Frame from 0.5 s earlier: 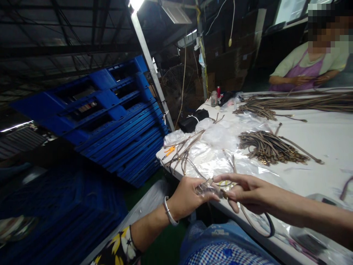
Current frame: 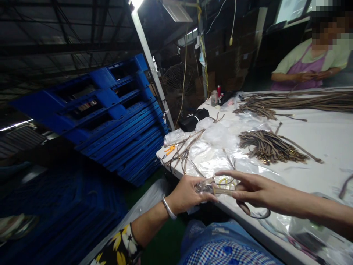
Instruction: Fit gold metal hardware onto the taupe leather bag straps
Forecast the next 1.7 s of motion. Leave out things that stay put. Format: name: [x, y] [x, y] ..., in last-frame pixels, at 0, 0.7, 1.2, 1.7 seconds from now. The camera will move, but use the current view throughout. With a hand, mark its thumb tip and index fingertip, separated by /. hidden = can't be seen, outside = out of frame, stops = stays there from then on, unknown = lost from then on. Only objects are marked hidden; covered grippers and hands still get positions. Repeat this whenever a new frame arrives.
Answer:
long taupe strap in clear plastic sleeve: [218, 191] [217, 187] [203, 174] [206, 119]
short taupe strap in clear plastic sleeve: [221, 192] [219, 190] [205, 176] [197, 137]
left hand: [221, 201]/[215, 190] [218, 198]/[215, 191] [207, 187]/[208, 179] [145, 163]/[161, 146]
right hand: [229, 192]/[216, 173] [228, 190]/[222, 193] [212, 178]/[223, 177] [173, 110]/[181, 113]

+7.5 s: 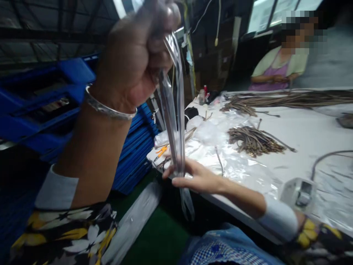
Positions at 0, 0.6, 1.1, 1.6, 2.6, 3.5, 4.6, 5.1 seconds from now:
long taupe strap in clear plastic sleeve: [180, 110] [262, 91] [292, 138] [287, 147] [238, 166] [224, 191] [282, 200] [286, 203]
short taupe strap in clear plastic sleeve: [170, 121] [251, 108] [301, 141] [300, 153] [304, 153] stops
right hand: [177, 178]/[167, 158] [261, 154]/[255, 161] [292, 138]/[288, 139] [262, 169]/[260, 169] [241, 148]/[236, 153] [222, 200]/[214, 208] [282, 202]/[265, 191] unknown

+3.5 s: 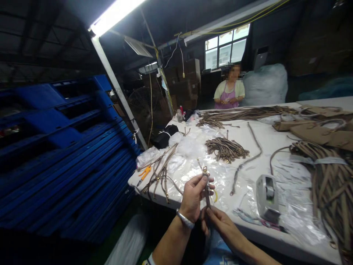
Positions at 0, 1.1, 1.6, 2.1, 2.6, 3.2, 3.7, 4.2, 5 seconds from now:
long taupe strap in clear plastic sleeve: [207, 199] [250, 194] [252, 196] [255, 198] [241, 187] [214, 201] [233, 198] [221, 213] [239, 206]
right hand: [207, 209]/[203, 221] [250, 195]/[237, 190] unknown

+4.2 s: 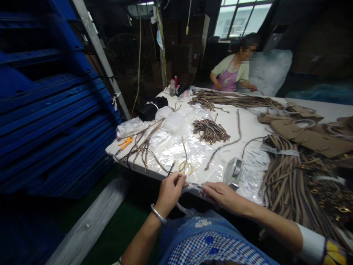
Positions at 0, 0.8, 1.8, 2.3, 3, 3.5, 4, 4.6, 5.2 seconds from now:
long taupe strap in clear plastic sleeve: [193, 188] [211, 183] [234, 160] [253, 161] [267, 160] [226, 183] [224, 186] [273, 155] [268, 146]
left hand: [189, 177]/[190, 182] [205, 184]/[207, 199] [212, 193]/[217, 197] [207, 189]/[208, 186] [218, 192]/[219, 192] [212, 187]/[213, 193] [210, 179]/[217, 180] [270, 159]/[270, 163] [255, 160]/[263, 162]
right hand: [203, 188]/[204, 199] [213, 191]/[205, 183] [244, 156]/[239, 146] [279, 160]/[260, 147] [298, 158]/[281, 147] [219, 196]/[214, 179] [232, 192]/[228, 203] [289, 151]/[273, 150] [281, 144]/[267, 141]

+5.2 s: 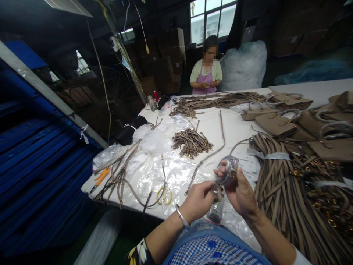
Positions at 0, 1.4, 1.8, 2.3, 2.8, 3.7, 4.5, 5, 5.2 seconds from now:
long taupe strap in clear plastic sleeve: [227, 170] [205, 187] [204, 184] [203, 178] [196, 170] [195, 175] [198, 175] [201, 182] [202, 191]
small white wrapping paper: hidden hidden hidden hidden hidden [236, 185] [215, 183] [203, 196] [204, 204]
left hand: [214, 192]/[224, 194] [203, 199]/[205, 188] [204, 195]/[206, 186] [205, 187]/[208, 186] [199, 178]/[200, 180] [200, 181]/[200, 182] [203, 180]/[204, 183] [202, 190]/[204, 189] [201, 197]/[205, 199]
right hand: [238, 167]/[224, 163] [208, 180]/[199, 179] [206, 180]/[196, 178] [208, 175]/[197, 175] [236, 179]/[234, 179] [233, 182]/[233, 180] [214, 184]/[213, 185] [204, 193]/[199, 194] [202, 200]/[201, 206]

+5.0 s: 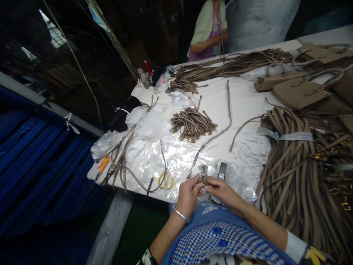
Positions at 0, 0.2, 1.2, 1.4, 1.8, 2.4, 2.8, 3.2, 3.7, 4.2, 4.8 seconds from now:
long taupe strap in clear plastic sleeve: [202, 174] [203, 184] [191, 187] stops
small white wrapping paper: [204, 189] [206, 197] [191, 207] [191, 204] [188, 202] [189, 202] [190, 208] [193, 208] [191, 204] [194, 204] [193, 199]
left hand: [204, 184]/[206, 181] [202, 192]/[206, 192] [189, 197]/[192, 187] [190, 199]/[193, 189] [189, 201]/[194, 191] [188, 192]/[187, 184] [189, 194]/[190, 190] [188, 196]/[190, 194] stops
right hand: [205, 187]/[200, 186] [203, 194]/[202, 199] [188, 193]/[187, 195] [188, 195]/[187, 197] [187, 195]/[188, 197] [191, 193]/[189, 195] [191, 193]/[189, 194] [193, 195]/[192, 197] [194, 196]/[193, 196] [192, 203]/[193, 199] [192, 197]/[192, 197]

